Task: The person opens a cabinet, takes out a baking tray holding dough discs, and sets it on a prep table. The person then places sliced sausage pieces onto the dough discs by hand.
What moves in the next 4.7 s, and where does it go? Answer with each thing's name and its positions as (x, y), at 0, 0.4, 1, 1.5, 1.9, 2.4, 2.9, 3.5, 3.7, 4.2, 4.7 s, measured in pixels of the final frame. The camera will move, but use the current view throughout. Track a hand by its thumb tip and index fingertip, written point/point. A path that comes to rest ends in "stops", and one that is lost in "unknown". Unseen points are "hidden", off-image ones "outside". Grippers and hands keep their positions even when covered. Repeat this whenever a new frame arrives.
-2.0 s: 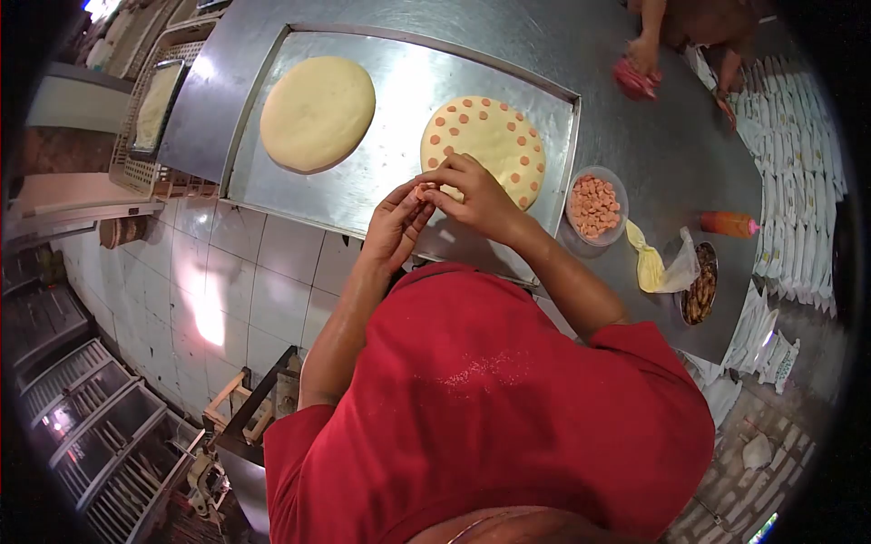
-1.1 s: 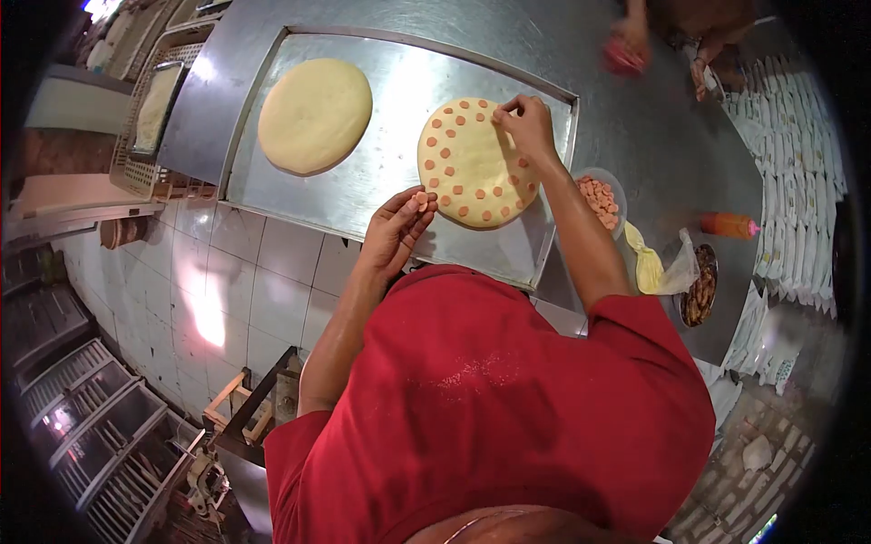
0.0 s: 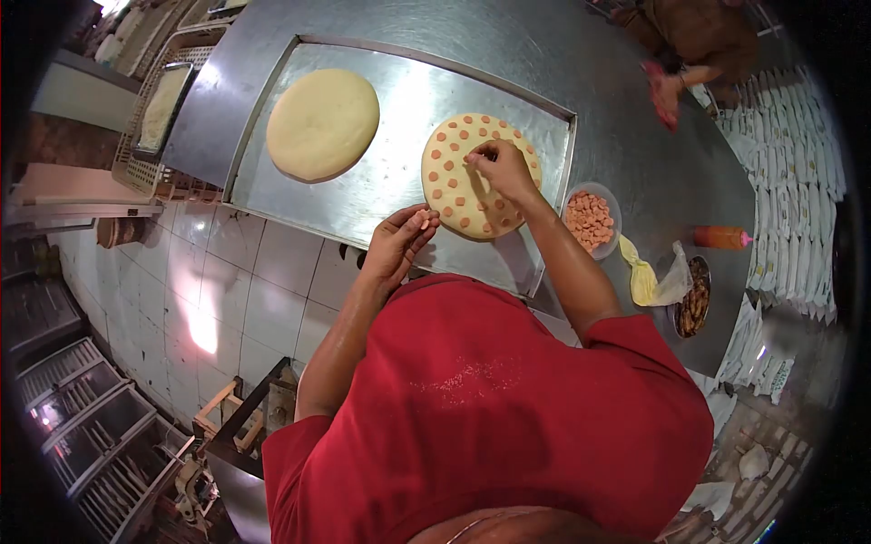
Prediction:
small handful of sausage slices: (427, 219) (428, 220) (431, 224) (427, 221) (419, 219) (420, 216) (419, 215) (430, 232) (433, 231) (436, 236) (427, 239)
left hand: (419, 214)/(426, 207) (423, 214)/(429, 208) (427, 216)/(428, 204) (421, 213)/(421, 203) (418, 214)/(423, 204) (414, 213)/(417, 201) (414, 212)/(415, 201) (428, 225)/(422, 208) (431, 225)/(424, 208) (437, 230)/(436, 214) (422, 220)/(436, 211)
right hand: (469, 157)/(471, 155) (442, 201)/(448, 197) (439, 213)/(442, 212) (482, 144)/(489, 142) (433, 224)/(438, 215) (436, 221)/(438, 212) (471, 170)/(480, 167) (478, 188)/(482, 187) (479, 190)/(486, 185) (456, 231)/(457, 222) (476, 204)/(480, 191)

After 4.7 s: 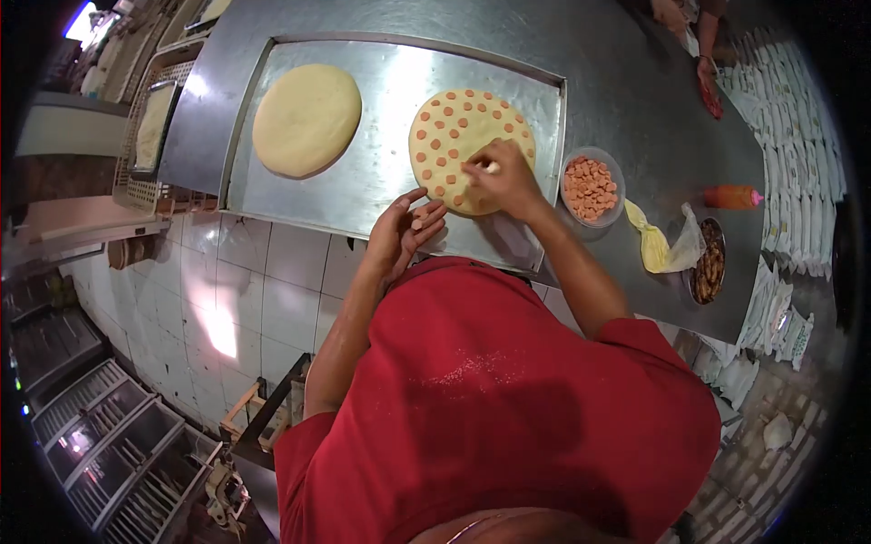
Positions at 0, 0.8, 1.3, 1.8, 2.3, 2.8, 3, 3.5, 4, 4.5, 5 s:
left hand: (410, 203)/(425, 192) (418, 207)/(424, 185) (403, 203)/(427, 181) (397, 210)/(410, 182) (327, 333)/(314, 318) (340, 300)/(329, 290) (343, 296)/(335, 286) (343, 296)/(339, 290) (350, 303)/(347, 297) (348, 287)/(344, 278) (353, 309)/(349, 302)
right hand: (466, 181)/(468, 167) (499, 143)/(503, 140) (440, 223)/(438, 211) (484, 142)/(487, 138) (560, 117)/(566, 115) (570, 189)/(571, 175) (575, 188)/(576, 177) (488, 119)/(489, 114) (565, 140)/(564, 135) (574, 180)/(578, 177) (476, 141)/(478, 137)

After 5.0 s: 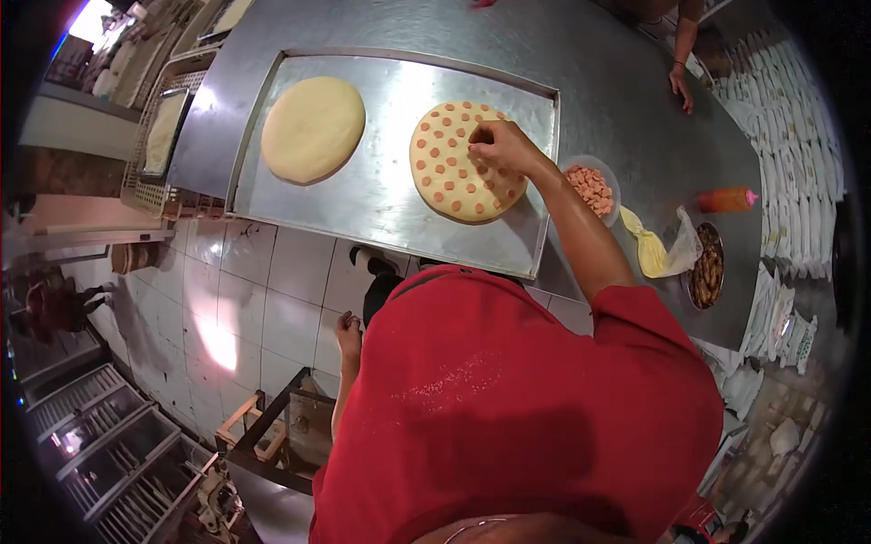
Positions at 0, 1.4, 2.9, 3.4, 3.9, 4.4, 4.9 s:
large handful of sausage slices: hidden hidden hidden hidden (581, 191) (495, 180) (314, 183)
left hand: (354, 318)/(349, 310) (359, 318)/(355, 310) (343, 311)/(339, 305) (341, 310)/(339, 305) (321, 266)/(319, 254) (416, 162)/(447, 160) (302, 167)/(325, 151)
right hand: (473, 148)/(475, 144) (562, 184)/(567, 177) (570, 203)/(585, 169) (570, 199)/(575, 175) (581, 193)/(582, 180) (483, 189)/(477, 173) (319, 189)/(297, 168)

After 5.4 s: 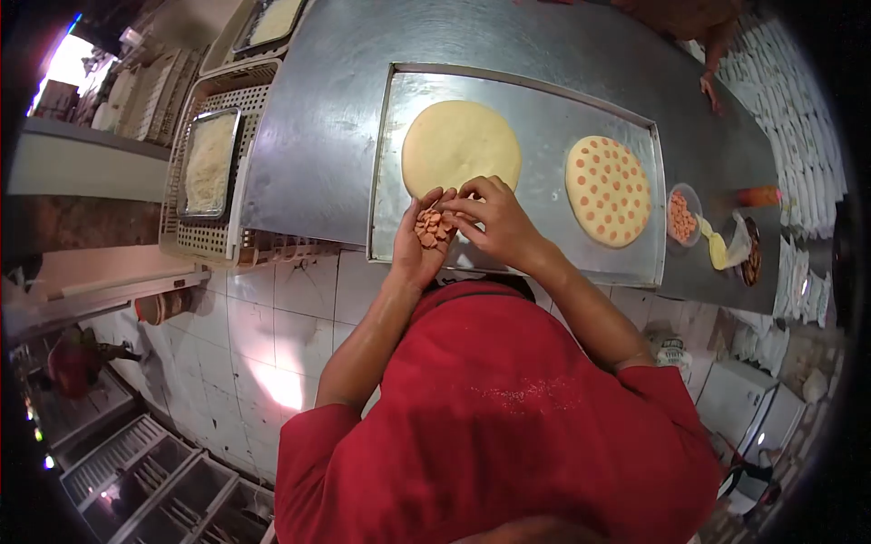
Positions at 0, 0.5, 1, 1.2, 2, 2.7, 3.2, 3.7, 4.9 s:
large handful of sausage slices: (433, 227) (393, 230) (351, 235) (360, 228) (355, 232) stops
left hand: (410, 200)/(435, 189) (381, 201)/(407, 196) (334, 212)/(356, 199) (342, 204)/(365, 194) (339, 209)/(362, 199) (347, 213)/(370, 204) (342, 212)/(365, 202) (348, 211)/(369, 203) (338, 213)/(362, 200)
right hand: (460, 222)/(453, 208) (439, 196)/(442, 194) (429, 190)/(438, 185) (381, 230)/(383, 220) (417, 185)/(425, 183) (370, 218)/(377, 209) (404, 165)/(414, 159) (358, 224)/(355, 216) (407, 152)/(408, 147)

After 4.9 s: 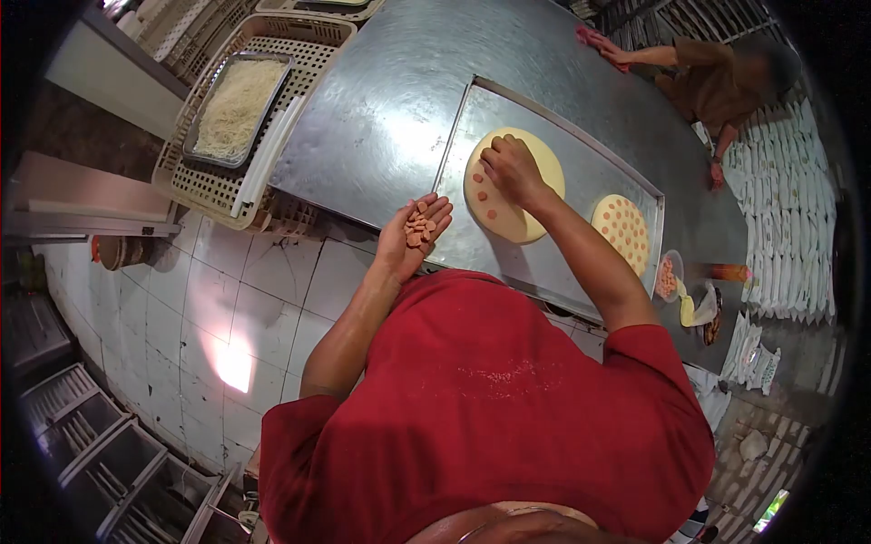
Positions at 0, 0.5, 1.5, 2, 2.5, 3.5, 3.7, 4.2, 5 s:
large handful of sausage slices: (419, 230) (426, 232) (417, 233) (411, 233) (414, 236) (411, 237) (411, 229) (429, 226) (438, 240)
pink sausage slice: hidden hidden hidden hidden (484, 146) (498, 134) stops
right hand: (486, 165)/(487, 160) (444, 210)/(440, 201) (485, 157)/(484, 152) (483, 161)/(485, 156) (424, 224)/(419, 216) (497, 128)/(500, 127) (458, 191)/(456, 181) (482, 216)/(483, 209) (489, 235)/(493, 230)

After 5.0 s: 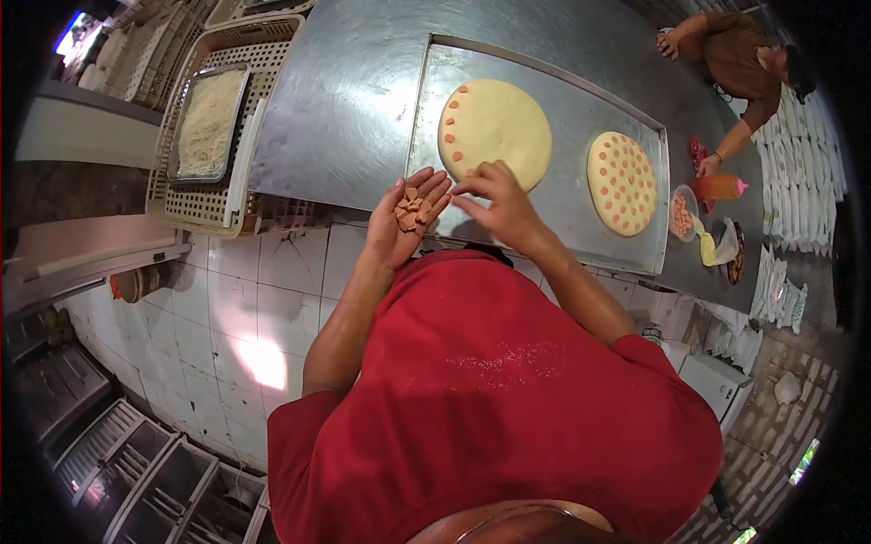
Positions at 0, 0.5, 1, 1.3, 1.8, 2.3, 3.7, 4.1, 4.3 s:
large handful of sausage slices: (411, 212) (411, 219) (415, 216) (415, 215) (411, 215) (416, 211) (419, 215) (436, 225) (436, 227)
pink sausage slice: (452, 193) (492, 183) (493, 182) (493, 182) (493, 182) (493, 182) (493, 182) hidden hidden
pink sausage slice: hidden hidden hidden hidden (519, 178) (534, 179) (538, 182) (538, 182) hidden
left hand: (400, 178)/(431, 171) (401, 187)/(432, 178) (406, 184)/(436, 176) (406, 183)/(436, 175) (403, 183)/(433, 175) (408, 179)/(437, 172) (416, 182)/(445, 176) (445, 196)/(456, 200) (447, 198)/(456, 202)
right hand: (462, 198)/(467, 191) (492, 188)/(497, 185) (516, 181)/(523, 180) (446, 223)/(447, 210) (519, 178)/(523, 169) (533, 181)/(538, 173) (435, 224)/(437, 212) (463, 200)/(464, 195) (493, 185)/(490, 181)

